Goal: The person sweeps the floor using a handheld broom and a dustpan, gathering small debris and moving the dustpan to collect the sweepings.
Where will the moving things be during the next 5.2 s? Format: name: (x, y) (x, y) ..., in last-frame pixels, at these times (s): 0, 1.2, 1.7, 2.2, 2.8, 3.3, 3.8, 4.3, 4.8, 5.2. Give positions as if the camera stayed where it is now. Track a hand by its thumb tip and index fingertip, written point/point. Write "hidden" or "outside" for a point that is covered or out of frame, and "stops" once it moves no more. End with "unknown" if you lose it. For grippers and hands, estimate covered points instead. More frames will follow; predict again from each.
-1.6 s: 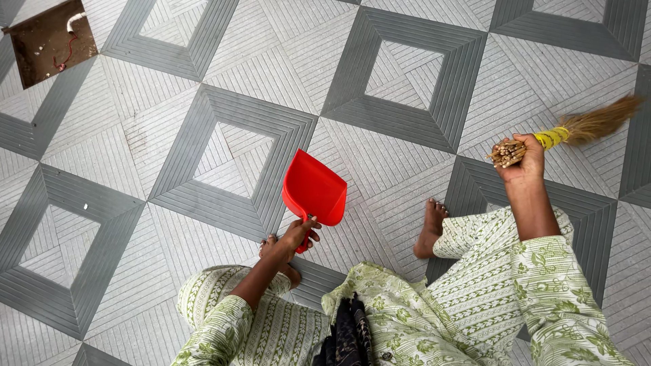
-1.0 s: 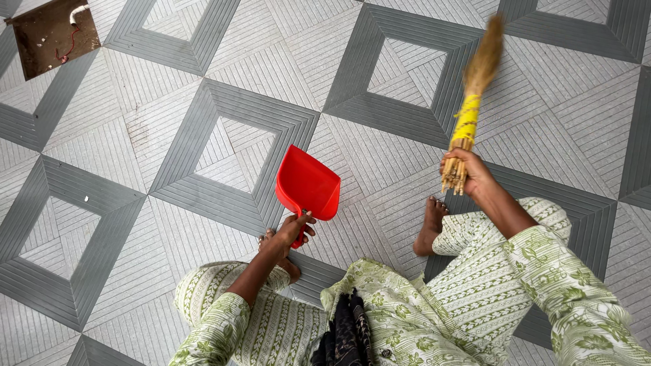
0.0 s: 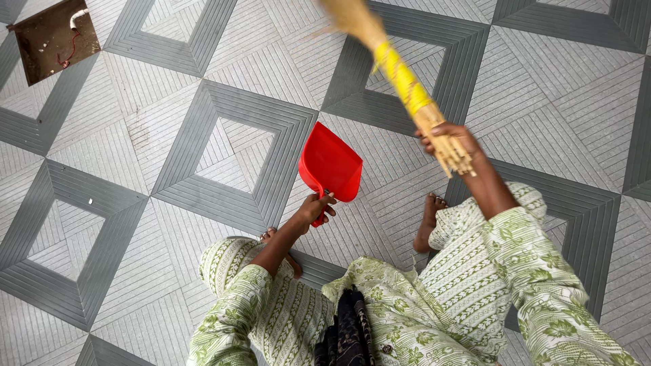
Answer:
red plastic dustpan: (330, 168) (299, 185) (315, 188) (317, 181) (309, 179) (290, 187) (287, 189) (304, 183) (304, 181) (292, 175)
straw broom with yellow wrap: (395, 69) (560, 153) (430, 107) (362, 120) (513, 85) (607, 169) (546, 125) (441, 111) (369, 125) (422, 79)
left hand: (332, 193)/(334, 203) (302, 215)/(307, 222) (317, 216)/(318, 223) (319, 208)/(320, 217) (311, 209)/(315, 217) (294, 216)/(298, 222) (293, 219)/(296, 224) (309, 212)/(311, 218) (306, 206)/(310, 212) (299, 208)/(301, 212)
right hand: (433, 131)/(420, 127) (514, 131)/(515, 134) (421, 150)/(420, 145) (401, 163)/(391, 160) (522, 121)/(507, 111) (573, 147)/(567, 150) (506, 126)/(507, 127) (431, 154)/(431, 154) (403, 176)/(398, 167) (453, 142)/(446, 137)

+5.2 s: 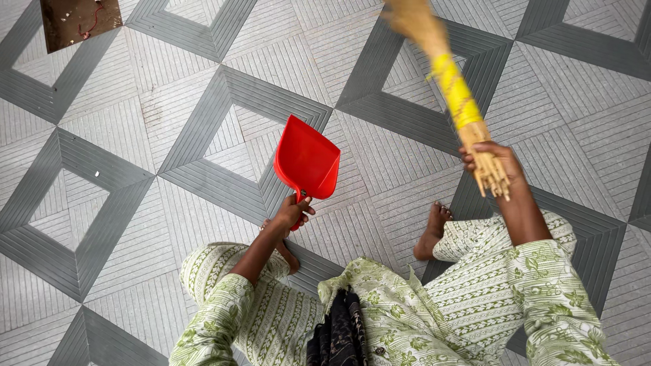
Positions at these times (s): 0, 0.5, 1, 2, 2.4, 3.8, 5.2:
red plastic dustpan: (306, 163) (296, 174) (297, 177) (311, 179) (312, 180) (316, 167) (290, 161)
straw broom with yellow wrap: (451, 81) (596, 201) (587, 178) (467, 132) (469, 134) (371, 147) (442, 114)
left hand: (309, 196)/(310, 201) (296, 206)/(299, 210) (297, 210)/(300, 214) (307, 212)/(309, 214) (308, 213)/(311, 215) (314, 199)/(317, 203) (298, 194)/(300, 195)
right hand: (474, 147)/(466, 142) (550, 152)/(544, 151) (539, 150)/(537, 151) (462, 185)/(455, 178) (459, 178)/(458, 180) (396, 196)/(397, 182) (441, 162)/(440, 161)

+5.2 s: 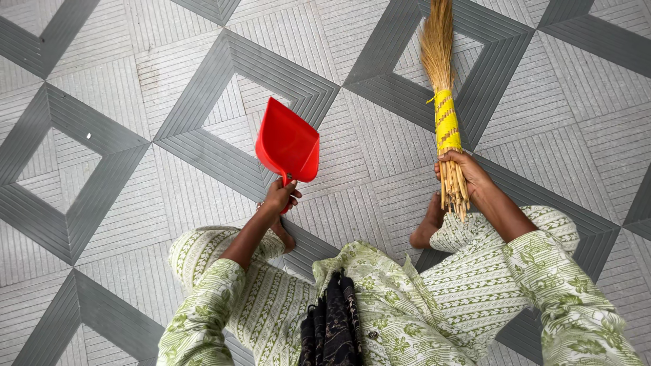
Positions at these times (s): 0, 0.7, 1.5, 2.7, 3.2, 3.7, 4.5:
red plastic dustpan: (288, 145) (258, 127) (258, 126) (242, 136) (242, 126) (240, 125) (259, 131)
straw broom with yellow wrap: (446, 110) (380, 132) (375, 134) (447, 143) (316, 137) (412, 91) (526, 183)
left hand: (294, 180)/(295, 182) (279, 157)/(279, 159) (275, 155)/(280, 155) (259, 163)/(262, 165) (259, 154)/(262, 155) (257, 155)/(260, 156) (270, 165)/(274, 164)
right hand: (441, 158)/(439, 158) (427, 215)/(422, 177) (441, 214)/(434, 168) (420, 193)/(421, 190) (337, 186)/(337, 171) (404, 140)/(399, 137) (483, 160)/(478, 162)

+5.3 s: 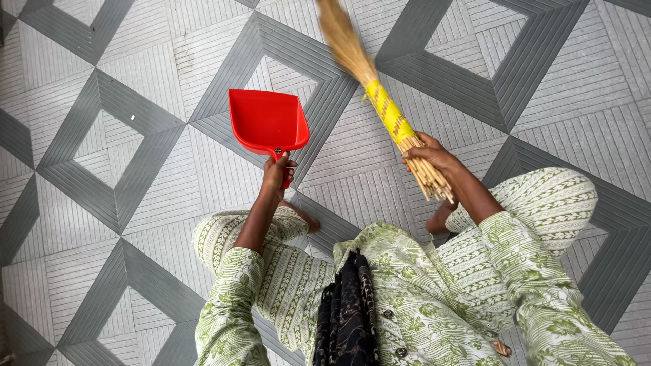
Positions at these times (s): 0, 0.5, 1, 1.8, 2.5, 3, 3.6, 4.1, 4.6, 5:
red plastic dustpan: (269, 124) (270, 116) (233, 131) (195, 142) (205, 150) (187, 167) (216, 148) (292, 90) (365, 70) (365, 65)
straw broom with yellow wrap: (382, 104) (483, 81) (495, 99) (266, 171) (252, 158) (246, 78) (228, 198) (269, 113) (255, 121) (252, 178)
left hand: (285, 153)/(287, 154) (285, 149)/(287, 151) (261, 154)/(260, 156) (226, 166)/(226, 162) (233, 165)/(233, 167) (227, 181)/(224, 182) (250, 179)/(252, 182) (336, 189)/(322, 137) (227, 205)/(220, 209) (284, 173)/(277, 174)
right hand: (406, 153)/(405, 137) (464, 129)/(469, 119) (445, 113)/(451, 113) (343, 194)/(307, 171) (298, 153)/(272, 146) (280, 123)/(279, 103) (287, 182)/(269, 184) (326, 131)/(309, 112) (322, 148)/(304, 124) (323, 180)/(300, 167)

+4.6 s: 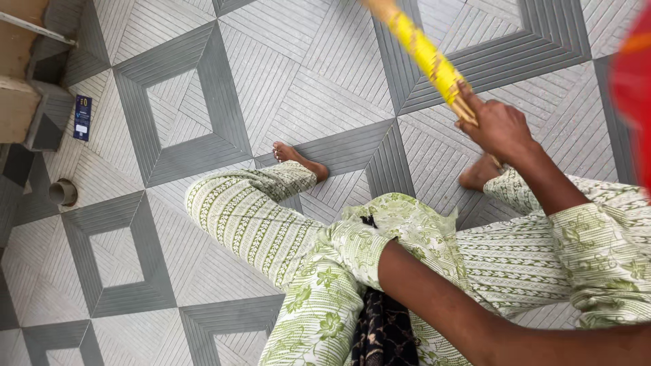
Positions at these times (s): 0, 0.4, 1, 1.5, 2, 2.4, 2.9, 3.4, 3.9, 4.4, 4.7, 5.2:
red plastic dustpan: (635, 91) outside outside (325, 56) (329, 43) (339, 28) (327, 58) (366, 34) (365, 24) (347, 40) (359, 30) (351, 26)
straw broom with yellow wrap: (410, 38) (356, 102) (357, 116) (390, 111) (496, 33) (459, 39) (443, 109) (486, 41) (464, 53) (447, 107) (505, 35) (455, 68)
left hand: (320, 127)/(308, 118) (410, 147)/(395, 134) (614, 278)/(599, 255) (331, 77)/(340, 99) (325, 59)/(336, 77) (338, 57)/(348, 68) (325, 79)/(336, 90) (359, 57)/(370, 67) (358, 51)/(370, 58) (341, 59)/(351, 70) (348, 52)/(359, 62) (350, 55)/(356, 59)
right hand: (455, 126)/(460, 82) (426, 160)/(413, 127) (422, 178)/(417, 141) (442, 170)/(435, 124) (506, 112)/(526, 71) (486, 140)/(502, 84) (507, 159)/(493, 129) (536, 99)/(535, 67) (525, 111)/(513, 84) (525, 145)/(537, 105) (550, 105)/(581, 87) (523, 128)/(546, 102)

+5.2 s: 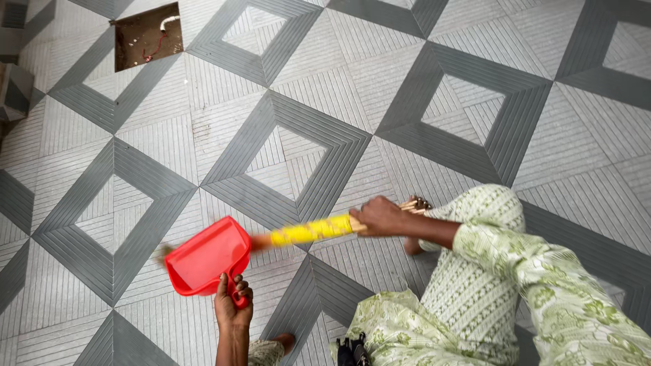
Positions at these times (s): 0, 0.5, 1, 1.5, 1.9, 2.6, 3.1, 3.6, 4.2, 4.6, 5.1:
red plastic dustpan: (209, 258) (213, 258) (209, 258) (210, 266) (208, 271) (215, 248) (203, 251) (208, 252) (198, 240) (201, 231) (206, 226)
straw broom with yellow wrap: (292, 235) (319, 235) (327, 162) (374, 146) (344, 175) (264, 171) (319, 163) (289, 191) (258, 149) (279, 163) (253, 171)
left hand: (221, 275)/(228, 273) (221, 273)/(230, 273) (219, 267)/(228, 268) (219, 276)/(227, 276) (220, 279)/(227, 280) (225, 256)/(232, 257) (225, 263)/(226, 267) (226, 259)/(228, 262) (215, 245)/(218, 248) (217, 238)/(220, 241) (222, 232)/(225, 234)
right hand: (361, 235)/(358, 212) (385, 226)/(385, 206) (381, 191)/(401, 187) (376, 195)/(379, 195) (354, 239)/(357, 236) (282, 206)/(284, 205) (329, 209)/(329, 208) (315, 245)/(315, 240) (290, 182)/(289, 183) (298, 211)/(299, 205) (287, 201)/(288, 202)

